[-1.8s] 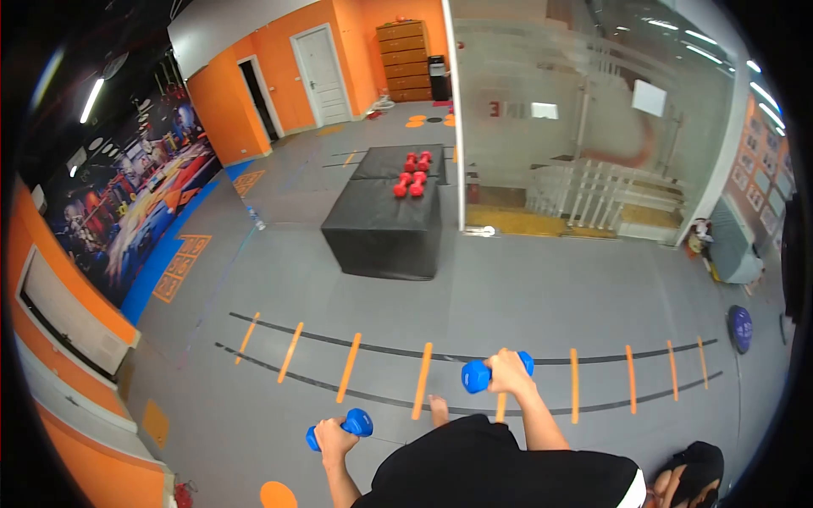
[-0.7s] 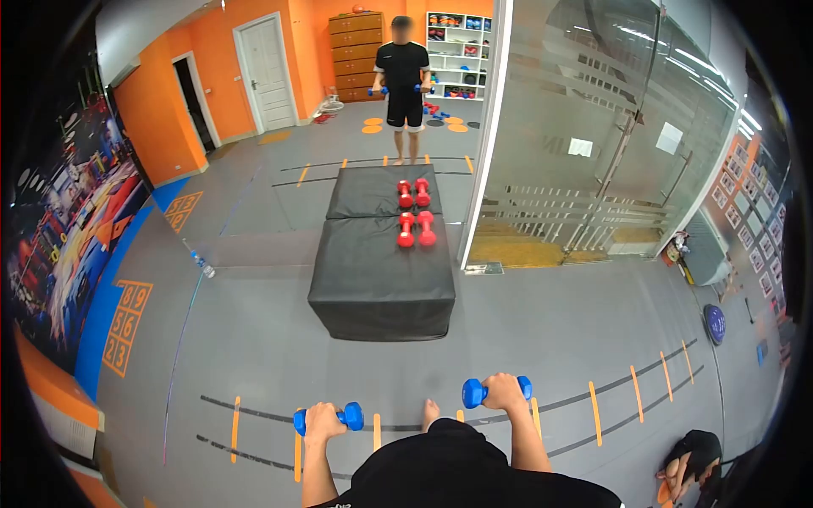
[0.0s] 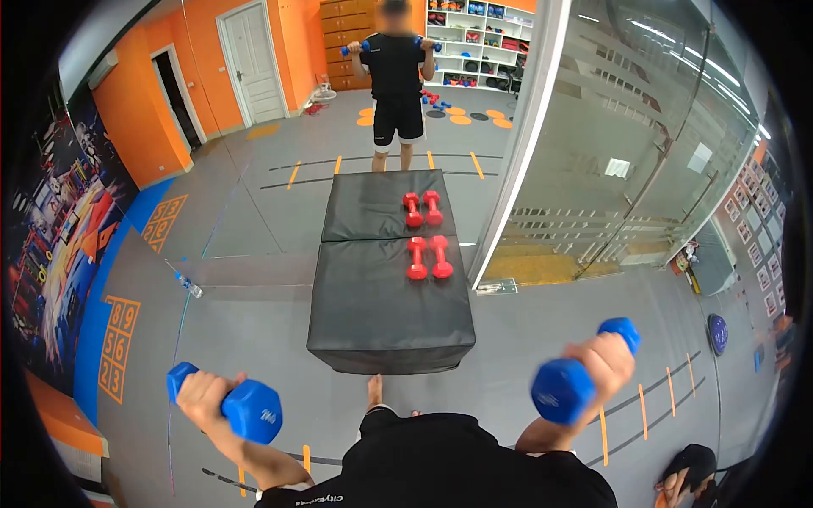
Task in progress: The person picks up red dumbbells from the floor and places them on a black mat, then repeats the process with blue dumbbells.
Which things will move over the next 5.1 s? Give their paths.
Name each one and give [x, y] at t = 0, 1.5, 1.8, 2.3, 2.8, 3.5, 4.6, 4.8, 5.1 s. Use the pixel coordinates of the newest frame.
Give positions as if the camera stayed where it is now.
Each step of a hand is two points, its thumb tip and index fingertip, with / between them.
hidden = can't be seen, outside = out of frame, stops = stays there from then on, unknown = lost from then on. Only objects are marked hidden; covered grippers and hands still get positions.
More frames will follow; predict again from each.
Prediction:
small blue dumbbell: [218, 400] [233, 220] [287, 275] [306, 304] [232, 201] [314, 296] [269, 216] [304, 282] [330, 302]
small blue dumbbell: [591, 367] [499, 213] [464, 270] [456, 297] [503, 190] [455, 292] [480, 215] [456, 277] [439, 301]
left hand: [246, 383]/[228, 393] [251, 217]/[241, 216] [296, 280]/[298, 271] [313, 307]/[316, 300] [246, 196]/[236, 197] [319, 298]/[321, 293] [279, 219]/[279, 211] [310, 284]/[314, 278] [343, 302]/[336, 302]
right hand: [564, 357]/[576, 357] [471, 199]/[480, 197] [451, 272]/[451, 264] [446, 298]/[446, 291] [477, 171]/[488, 176] [446, 293]/[445, 289] [464, 212]/[462, 207] [447, 277]/[445, 270] [421, 295]/[433, 290]

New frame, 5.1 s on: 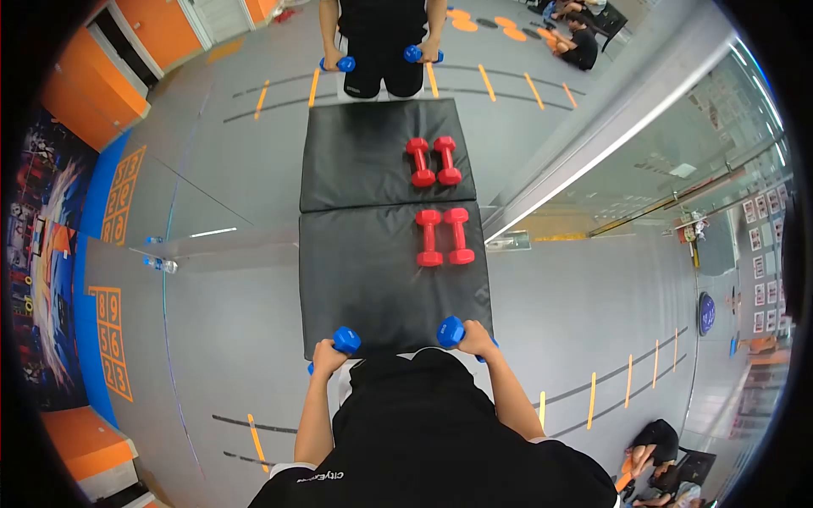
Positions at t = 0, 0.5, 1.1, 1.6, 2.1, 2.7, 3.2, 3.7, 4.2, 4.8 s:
small blue dumbbell: [332, 353] [406, 307] [438, 294] stops
small blue dumbbell: [469, 342] [451, 308] [464, 292] stops
left hand: [348, 352]/[339, 350] [414, 306]/[411, 307] [442, 295]/[433, 292] [394, 310]/[393, 307] [382, 460]/[389, 453] outside outside unknown
right hand: [450, 345]/[463, 333] [442, 298]/[444, 302] [460, 290]/[468, 284] [455, 299]/[459, 283] [432, 482]/[431, 472] outside unknown

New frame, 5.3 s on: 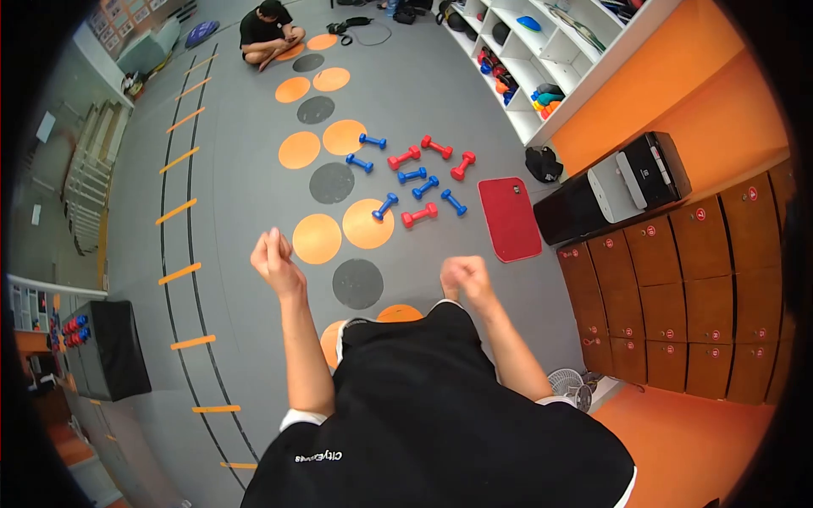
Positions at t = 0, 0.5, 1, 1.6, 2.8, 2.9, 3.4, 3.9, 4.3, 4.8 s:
left hand: [271, 229]/[275, 258] [479, 237]/[464, 254] [421, 318]/[404, 314] [413, 164]/[398, 179] [491, 75]/[491, 79] [489, 73]/[491, 77] [498, 109]/[504, 113] [442, 88]/[447, 96] [410, 168]/[403, 172] [392, 202]/[385, 197]
right hand: [450, 267]/[455, 284] [608, 224]/[603, 237] [525, 199]/[522, 209] [544, 193]/[547, 201] [585, 86]/[588, 95] [577, 74]/[581, 82] [541, 52]/[546, 56] [513, 59]/[517, 62] [483, 135]/[487, 137] [451, 197]/[454, 195]

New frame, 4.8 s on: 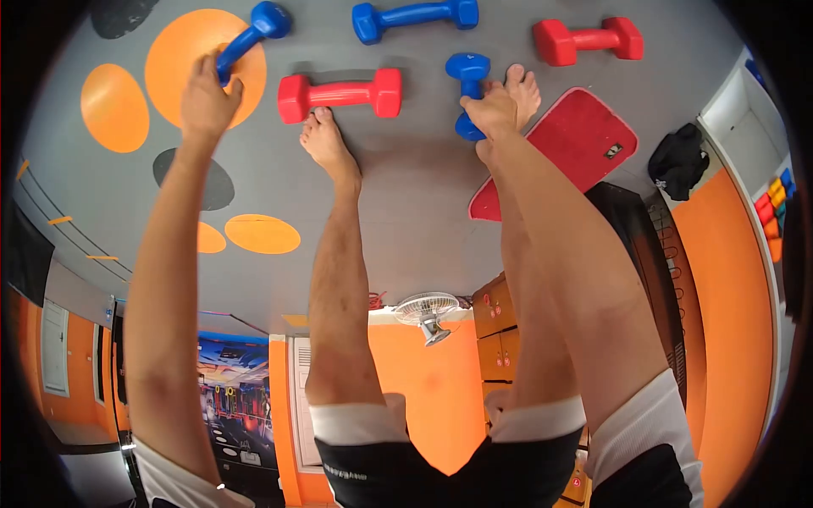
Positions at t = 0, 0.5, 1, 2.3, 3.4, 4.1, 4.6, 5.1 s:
blue hex dumbbell: [241, 44] [233, 53] [268, 297] outside [123, 445] [80, 412] [51, 384] hidden
blue hex dumbbell: [470, 95] [468, 98] [557, 262] outside [97, 470] hidden hidden hidden
left hand: [237, 76]/[221, 51] [249, 54]/[245, 47] [280, 372]/[263, 345] outside [122, 456]/[124, 455] [75, 418]/[78, 418] [48, 389]/[49, 390] unknown
right hand: [465, 105]/[481, 92] [452, 92]/[453, 97] [520, 310]/[605, 183] outside [99, 474]/[98, 472] unknown

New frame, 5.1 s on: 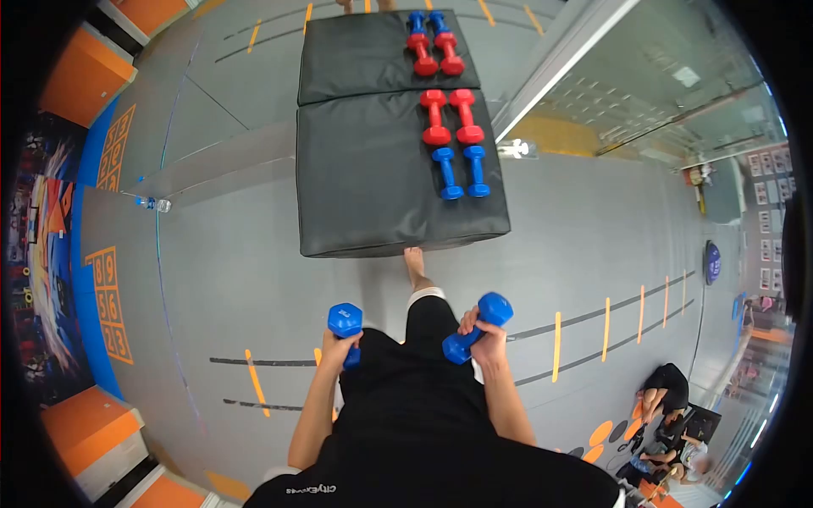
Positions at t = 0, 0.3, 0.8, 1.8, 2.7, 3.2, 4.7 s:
blue hex dumbbell: [346, 337] [368, 269] [395, 182] [405, 177] [405, 177] hidden hidden
blue hex dumbbell: [476, 329] [448, 213] [420, 168] [426, 174] [426, 174] hidden hidden
left hand: [361, 330]/[354, 330] [381, 255]/[374, 253] [404, 167]/[398, 173] [392, 222]/[394, 215] outside outside outside
right hand: [479, 322]/[477, 320] [444, 206]/[440, 205] [413, 160]/[411, 163] [521, 259]/[511, 248] outside outside outside

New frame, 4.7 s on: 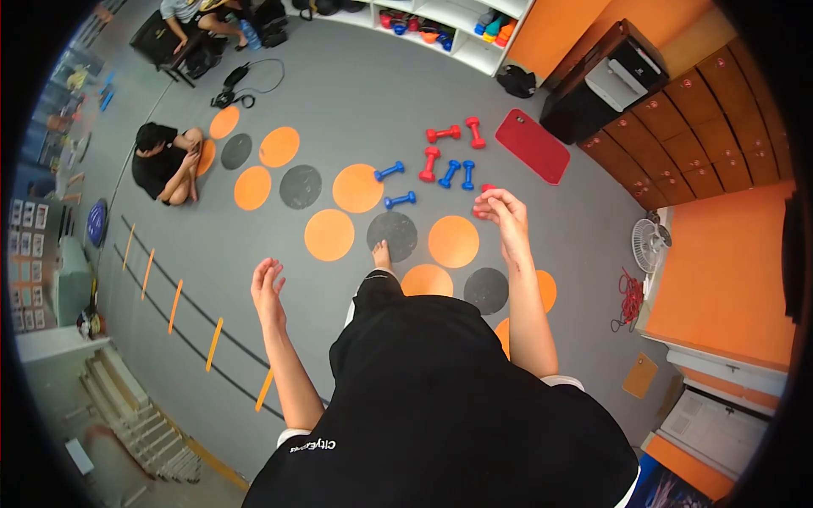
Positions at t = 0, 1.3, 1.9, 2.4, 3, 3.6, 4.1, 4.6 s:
left hand: [270, 266]/[271, 257] [404, 68]/[406, 70] [420, 70]/[422, 72] [427, 76]/[429, 79] [427, 66]/[428, 72] [406, 74]/[406, 76] [341, 80]/[344, 81] [312, 60]/[318, 62]
right hand: [491, 197]/[483, 196] [544, 67]/[538, 67] [533, 47]/[526, 47] [544, 53]/[537, 54] [542, 63]/[535, 64] [510, 54]/[503, 55] [434, 37]/[427, 40] [400, 31]/[394, 32]

